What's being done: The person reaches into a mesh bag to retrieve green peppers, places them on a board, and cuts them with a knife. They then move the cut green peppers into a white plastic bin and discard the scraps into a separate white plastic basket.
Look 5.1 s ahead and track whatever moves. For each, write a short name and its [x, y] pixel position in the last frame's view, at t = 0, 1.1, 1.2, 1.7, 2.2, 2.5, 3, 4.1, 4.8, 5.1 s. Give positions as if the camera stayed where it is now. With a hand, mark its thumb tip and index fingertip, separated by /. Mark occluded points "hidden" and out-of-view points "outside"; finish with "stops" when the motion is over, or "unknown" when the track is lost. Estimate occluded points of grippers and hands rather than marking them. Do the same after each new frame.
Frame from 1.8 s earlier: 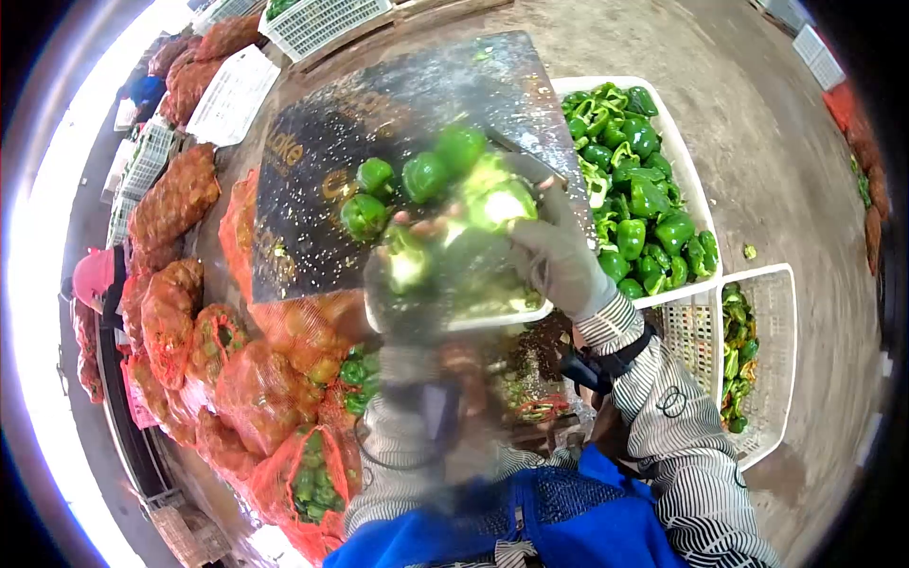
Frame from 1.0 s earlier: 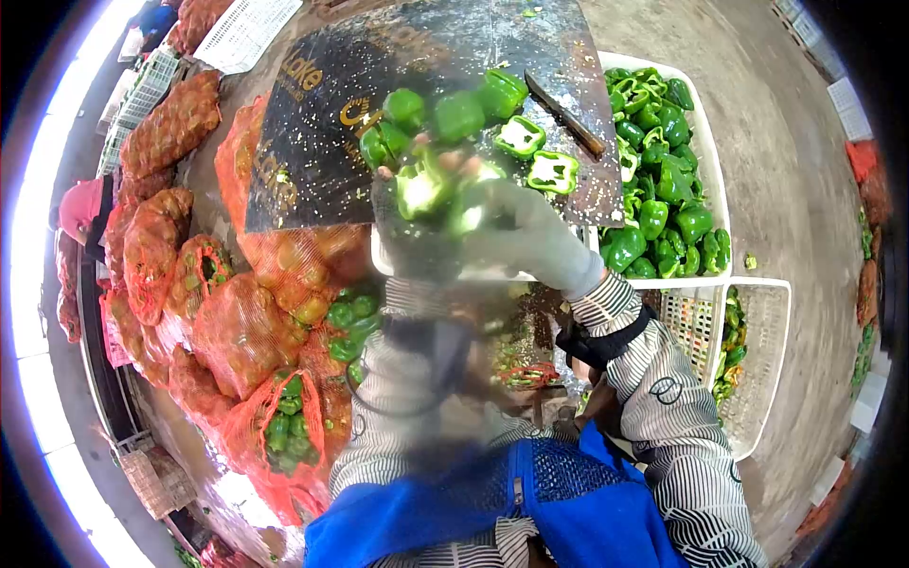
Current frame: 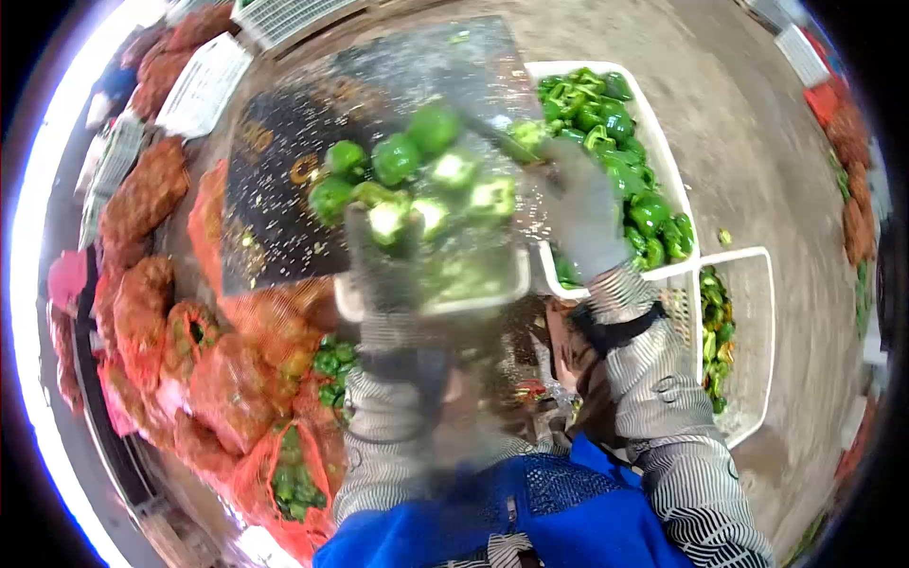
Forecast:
green pepper half: [384, 214] [401, 248] [398, 250] [409, 260] [425, 253] [434, 257] [496, 219] hidden hidden hidden
green pepper half: [491, 197] [491, 197] [491, 197] [491, 197] [491, 197] [491, 197] [491, 197] [508, 180] [432, 223] [433, 235]
left hand: [365, 213]/[375, 201] [408, 234]/[390, 211] [402, 231]/[382, 212] [372, 238]/[372, 214] [402, 234]/[394, 211] [401, 221]/[395, 204] [497, 202]/[485, 177] [505, 207]/[507, 190] [437, 240]/[437, 224] [451, 263]/[431, 239]
right hand: [534, 170]/[538, 153] [419, 278]/[418, 246] [417, 279]/[417, 246] [412, 285]/[410, 249] [438, 255]/[426, 225] [464, 266]/[445, 231] [517, 228]/[509, 213] [529, 192]/[519, 162] [451, 243]/[434, 193] [439, 250]/[422, 204]

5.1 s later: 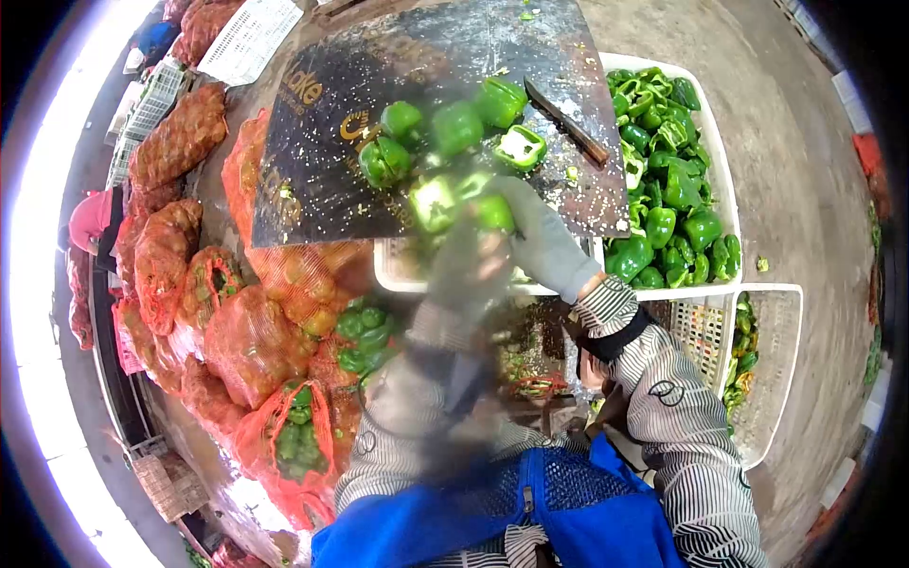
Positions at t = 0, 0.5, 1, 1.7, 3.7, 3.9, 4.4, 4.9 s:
green pepper half: [490, 213] [533, 189] [533, 196] hidden hidden hidden hidden hidden
green pepper half: [476, 187] [476, 187] [476, 187] [493, 186] [654, 181] hidden hidden hidden
green pepper half: [433, 203] [433, 203] [433, 203] [433, 203] [433, 203] [437, 199] [488, 179] [509, 176]
left hand: [510, 247]/[490, 218] [516, 248]/[520, 225] [523, 222]/[520, 212] [535, 196]/[496, 174] [524, 272]/[510, 233] [459, 218]/[441, 202] [505, 223]/[504, 208] [519, 214]/[512, 184]
right hand: [501, 231]/[491, 180] [542, 205]/[536, 174] [554, 211]/[549, 168] [567, 206]/[561, 173] [667, 142]/[665, 140] [691, 163]/[694, 159] [544, 196]/[540, 164] [544, 202]/[533, 149]

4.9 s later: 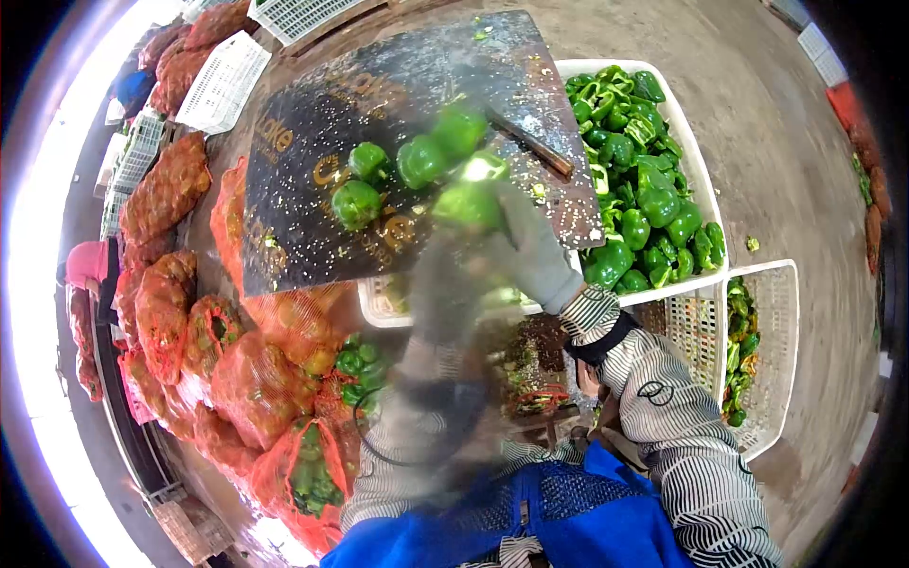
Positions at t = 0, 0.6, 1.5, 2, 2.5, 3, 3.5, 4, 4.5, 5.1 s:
green pepper half: [469, 207] [456, 242] [464, 227] [470, 274] [475, 271] [476, 277] [504, 227] [600, 244] [654, 257] [654, 257]
green pepper half: [484, 169] [484, 169] [484, 169] [484, 169] [484, 169] [484, 169] [484, 169] [484, 171] [528, 204] [490, 213]
left hand: [476, 247]/[468, 218] [490, 283]/[472, 251] [475, 244]/[471, 226] [467, 267]/[458, 235] [479, 286]/[472, 259] [464, 315]/[470, 280] [460, 272]/[452, 260] [518, 200]/[500, 172] [536, 239]/[538, 220] [505, 234]/[500, 201]
right hand: [502, 230]/[483, 180] [466, 264]/[453, 212] [491, 292]/[472, 266] [472, 297]/[445, 229] [482, 293]/[451, 250] [481, 312]/[434, 260] [507, 257]/[498, 194] [654, 248]/[657, 218] [561, 241]/[541, 201] [507, 246]/[507, 189]

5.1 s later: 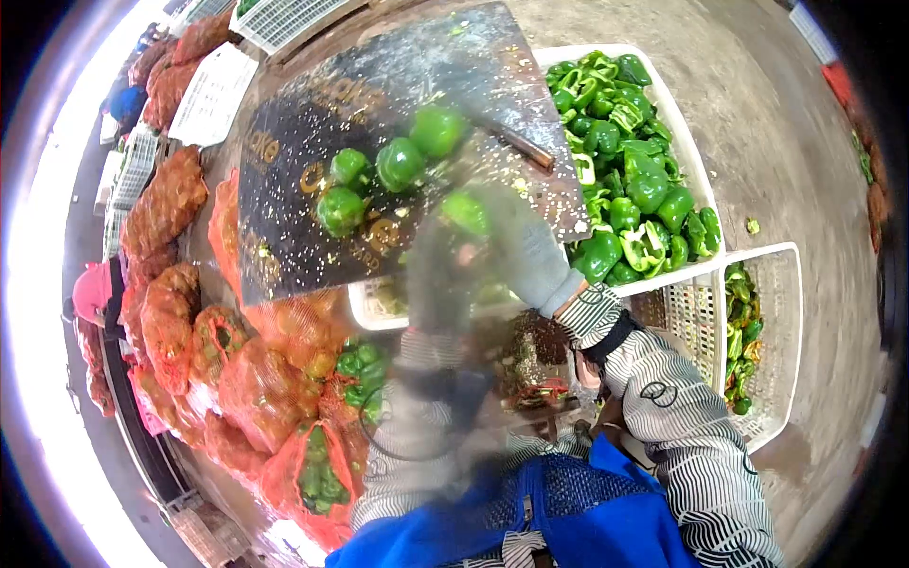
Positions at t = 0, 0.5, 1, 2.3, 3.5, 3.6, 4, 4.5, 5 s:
green pepper half: [466, 213] [453, 236] [511, 201] hidden hidden hidden hidden hidden hidden
green pepper half: [332, 214] [332, 214] [332, 214] [450, 222] [405, 259] [404, 265] [393, 277] [485, 215] hidden
green pepper half: [349, 209] [349, 209] [349, 209] [504, 192] [487, 177] [487, 177] [487, 177] [487, 177] [499, 174]
left hand: [477, 235]/[470, 203] [468, 268]/[467, 233] [482, 285]/[465, 259] [465, 237]/[430, 192] [426, 260]/[421, 222] [423, 261]/[421, 226] [362, 243]/[371, 229] [487, 247]/[477, 229] [510, 193]/[498, 165]
right hand: [480, 247]/[476, 189] [471, 264]/[444, 211] [531, 199]/[515, 166] [509, 182]/[507, 163] [427, 306]/[413, 271] [423, 312]/[411, 277] [430, 270]/[427, 234] [478, 237]/[488, 165] [618, 189]/[623, 157]

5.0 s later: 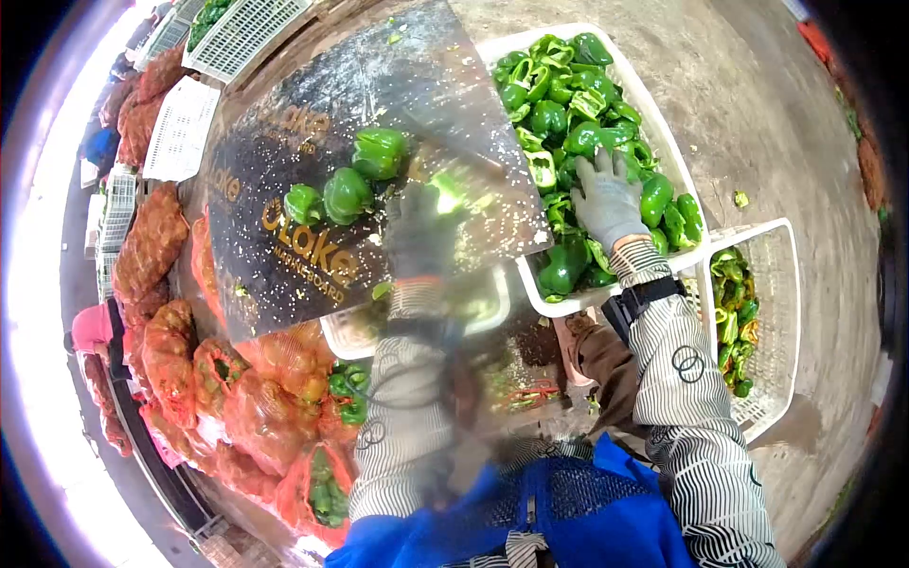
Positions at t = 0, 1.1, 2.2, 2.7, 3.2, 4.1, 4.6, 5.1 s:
green pepper half: [446, 193] [420, 303] [471, 234] hidden hidden hidden hidden hidden
green pepper half: [342, 196] [342, 196] [342, 196] [342, 196] [397, 220] [327, 294] [355, 295] [568, 149]
green pepper half: [355, 193] [355, 193] [355, 193] [355, 193] [407, 220] [424, 224] stops
left hand: [456, 215]/[440, 187] [427, 332]/[423, 304] [386, 323]/[383, 310] [364, 256]/[329, 222] [415, 240]/[383, 177] [259, 295]/[291, 251] [335, 291]/[323, 261] [388, 231]/[372, 209]
right hand: [578, 191]/[581, 154] [365, 275]/[367, 268] [421, 190]/[420, 188] [571, 149]/[579, 120] [451, 219]/[449, 175] [340, 302]/[324, 271] [358, 310]/[355, 280] [583, 124]/[584, 109]

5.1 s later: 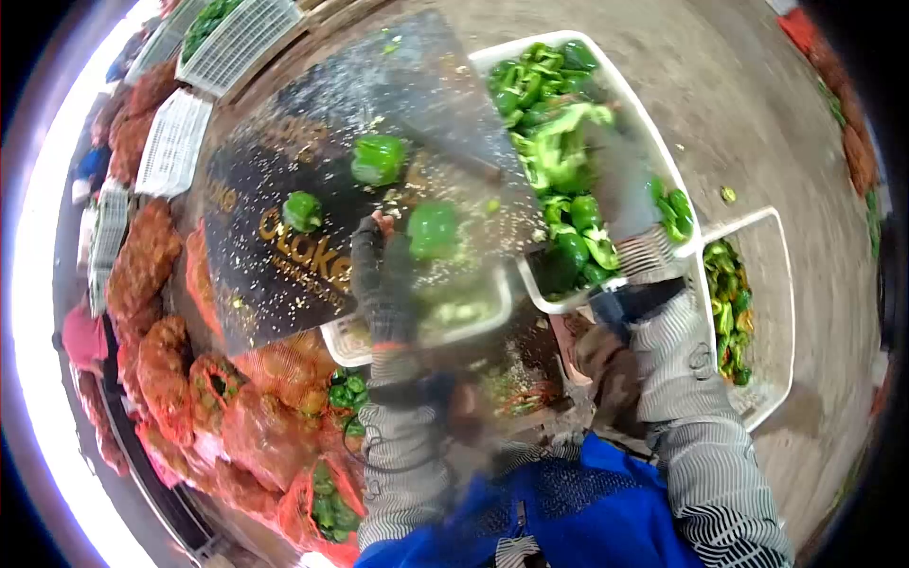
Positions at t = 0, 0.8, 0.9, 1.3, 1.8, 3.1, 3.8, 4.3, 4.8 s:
green pepper half: [432, 229] [403, 238] [399, 245] [369, 277] [324, 296] hidden hidden hidden hidden
small green pepper half: [298, 212] [298, 212] [298, 212] [298, 212] [298, 212] [332, 227] [340, 297] [310, 293] [335, 288]
small green pepper half: [308, 209] [308, 209] [308, 209] [308, 209] [308, 209] [341, 221] [365, 292] [367, 238] [382, 227]
left hand: [394, 230]/[377, 209] [368, 256]/[392, 213] [368, 272]/[388, 224] [349, 297]/[344, 259] [285, 307]/[289, 269] [345, 224]/[329, 200] [352, 297]/[320, 249] [270, 310]/[280, 284] [336, 279]/[320, 259]
right hand: [578, 121]/[578, 109] [437, 286]/[416, 239] [425, 302]/[402, 255] [364, 337]/[365, 304] [368, 362]/[361, 321] [511, 176]/[502, 139] [373, 326]/[343, 264] [366, 244]/[364, 193] [384, 240]/[379, 185]

